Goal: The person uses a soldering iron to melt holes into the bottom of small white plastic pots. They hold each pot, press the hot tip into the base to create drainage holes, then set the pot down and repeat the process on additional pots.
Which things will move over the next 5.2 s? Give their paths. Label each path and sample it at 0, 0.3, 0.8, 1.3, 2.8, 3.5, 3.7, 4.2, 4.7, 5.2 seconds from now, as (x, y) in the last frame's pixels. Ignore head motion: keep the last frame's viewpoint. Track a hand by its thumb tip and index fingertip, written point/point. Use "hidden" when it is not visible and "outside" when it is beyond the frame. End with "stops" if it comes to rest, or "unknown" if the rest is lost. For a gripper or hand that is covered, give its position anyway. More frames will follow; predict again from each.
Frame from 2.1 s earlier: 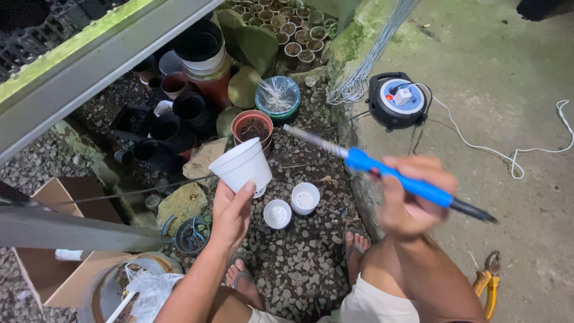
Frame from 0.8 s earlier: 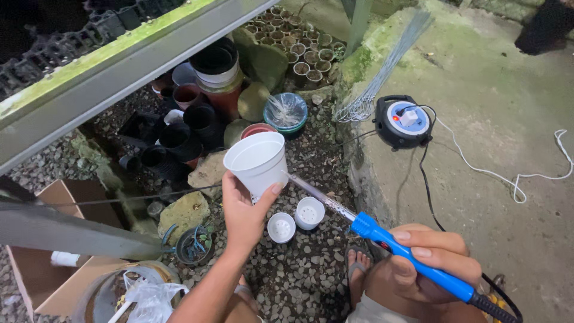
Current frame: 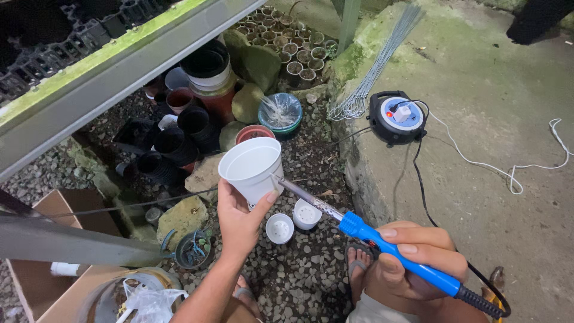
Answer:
blue soldering iron: (370, 236) (371, 237) (370, 235) (367, 233) (406, 224) (398, 173) (398, 172) (397, 172) (399, 185) (328, 224)
small white plastic pot: (253, 170) (253, 170) (253, 168) (253, 169) (246, 165) (244, 169) (243, 169) (243, 166) (256, 169) (270, 172)
left hand: (274, 195)/(242, 163) (274, 194)/(244, 163) (274, 194)/(244, 164) (274, 194)/(243, 162) (262, 188)/(238, 159) (254, 184)/(247, 158) (246, 185)/(244, 159) (248, 183)/(246, 157) (274, 200)/(251, 159) (285, 205)/(257, 164)
right hand: (389, 256)/(415, 247) (390, 256)/(416, 247) (387, 255)/(412, 245) (384, 255)/(410, 242) (428, 248)/(455, 238) (406, 174)/(428, 173) (406, 174)/(428, 172) (406, 174)/(429, 172) (409, 200)/(435, 194) (331, 245)/(354, 235)

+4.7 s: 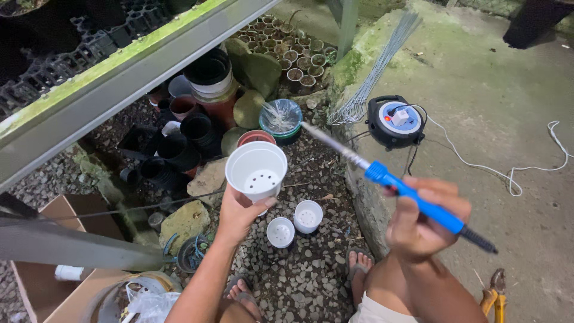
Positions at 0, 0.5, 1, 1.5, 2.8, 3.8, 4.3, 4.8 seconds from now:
blue soldering iron: (396, 185) (326, 224) (359, 247) (347, 243) (345, 239) (341, 239) stops
small white plastic pot: (257, 171) (270, 175) (256, 172) (254, 173) stops
left hand: (274, 202)/(252, 162) (285, 207)/(257, 167) (274, 195)/(246, 169) (269, 195)/(244, 174) (272, 195)/(245, 175) (270, 193)/(240, 175) stops
right hand: (406, 200)/(430, 193) (330, 245)/(352, 235) (369, 269)/(396, 259) (356, 262)/(381, 255) (356, 259)/(380, 252) (349, 257)/(375, 251) stops

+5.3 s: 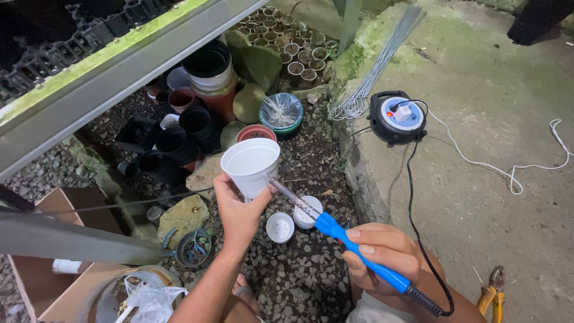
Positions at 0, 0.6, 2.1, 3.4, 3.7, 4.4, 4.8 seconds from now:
blue soldering iron: (340, 233) (405, 219) (393, 148) (391, 198) (366, 238) (355, 233) (354, 233)
small white plastic pot: (251, 167) (249, 167) (292, 192) (267, 175) (258, 171) stops
left hand: (271, 189)/(240, 172) (269, 184)/(241, 168) (300, 228)/(289, 173) (282, 200)/(259, 164) (273, 193)/(250, 163) stops
right hand: (346, 252)/(372, 246) (424, 235)/(452, 231) (405, 146)/(416, 145) (411, 204)/(425, 197) (376, 254)/(403, 245) (365, 250)/(388, 242) (365, 250)/(390, 239)

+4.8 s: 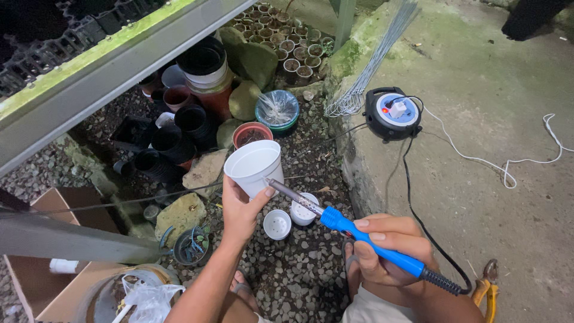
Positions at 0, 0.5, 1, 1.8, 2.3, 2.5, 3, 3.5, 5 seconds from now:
blue soldering iron: (349, 228) (348, 226) (346, 225) (346, 224) (347, 225) (392, 225) (378, 148) (367, 138) (319, 168)
small white plastic pot: (255, 168) (254, 167) (254, 167) (254, 167) (254, 166) (251, 168) (260, 163) (193, 193) outside
left hand: (272, 189)/(248, 159) (271, 189)/(245, 159) (272, 188)/(247, 161) (272, 188)/(246, 164) (272, 189)/(245, 164) (266, 185)/(243, 162) (271, 188)/(244, 156) (219, 218)/(174, 193) outside
right hand: (360, 244)/(383, 233) (361, 244)/(383, 234) (357, 242)/(379, 229) (354, 240)/(377, 230) (358, 240)/(381, 229) (414, 241)/(436, 231) (385, 149)/(398, 146) (376, 133)/(388, 135) (320, 170)/(329, 166)

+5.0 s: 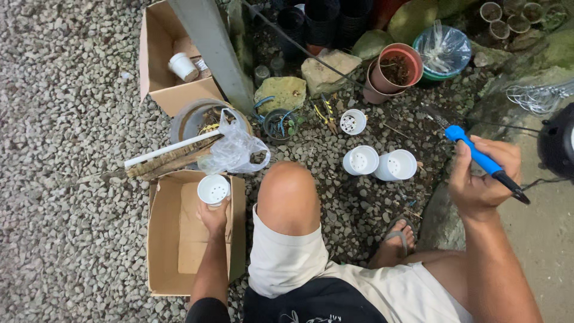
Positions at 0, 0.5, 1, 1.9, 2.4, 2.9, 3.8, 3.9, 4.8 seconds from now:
blue soldering iron: (466, 143) (468, 158) (492, 160) (529, 165) (521, 165) (558, 173) outside outside outside
small white plastic pot: (398, 165) (398, 165) (398, 165) (386, 164) (383, 162) (410, 138) (505, 23) (515, 12) (527, 37)
left hand: (232, 189)/(203, 177) (219, 199)/(168, 195) (317, 162)/(322, 156) (380, 151)/(379, 145) (376, 143)/(373, 143) (404, 122)/(412, 119) (452, 48)/(466, 36) (457, 34)/(479, 21) (470, 41)/(497, 20)
right hand: (463, 146)/(483, 149) (460, 156)/(483, 160) (481, 156)/(508, 163) (519, 162)/(546, 169) (510, 162)/(538, 168) (552, 170)/outside outside outside outside

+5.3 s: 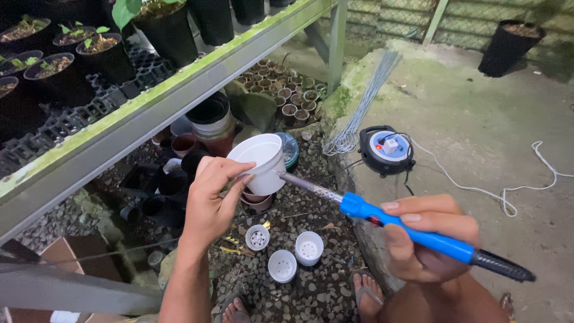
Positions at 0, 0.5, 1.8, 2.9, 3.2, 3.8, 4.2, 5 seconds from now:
blue soldering iron: (375, 215) (374, 232) (363, 237) (362, 236) (359, 235) (358, 234) (357, 234) (366, 238)
small white plastic pot: (258, 163) (261, 170) stops
left hand: (249, 180)/(251, 167) (252, 184)/(251, 170) (257, 189)/(256, 176) stops
right hand: (391, 226)/(419, 216) (393, 245)/(420, 239) (376, 254)/(402, 246) (373, 251)/(402, 244) (370, 250)/(399, 244) (368, 251)/(397, 244) (368, 252)/(395, 243) (377, 256)/(405, 248)

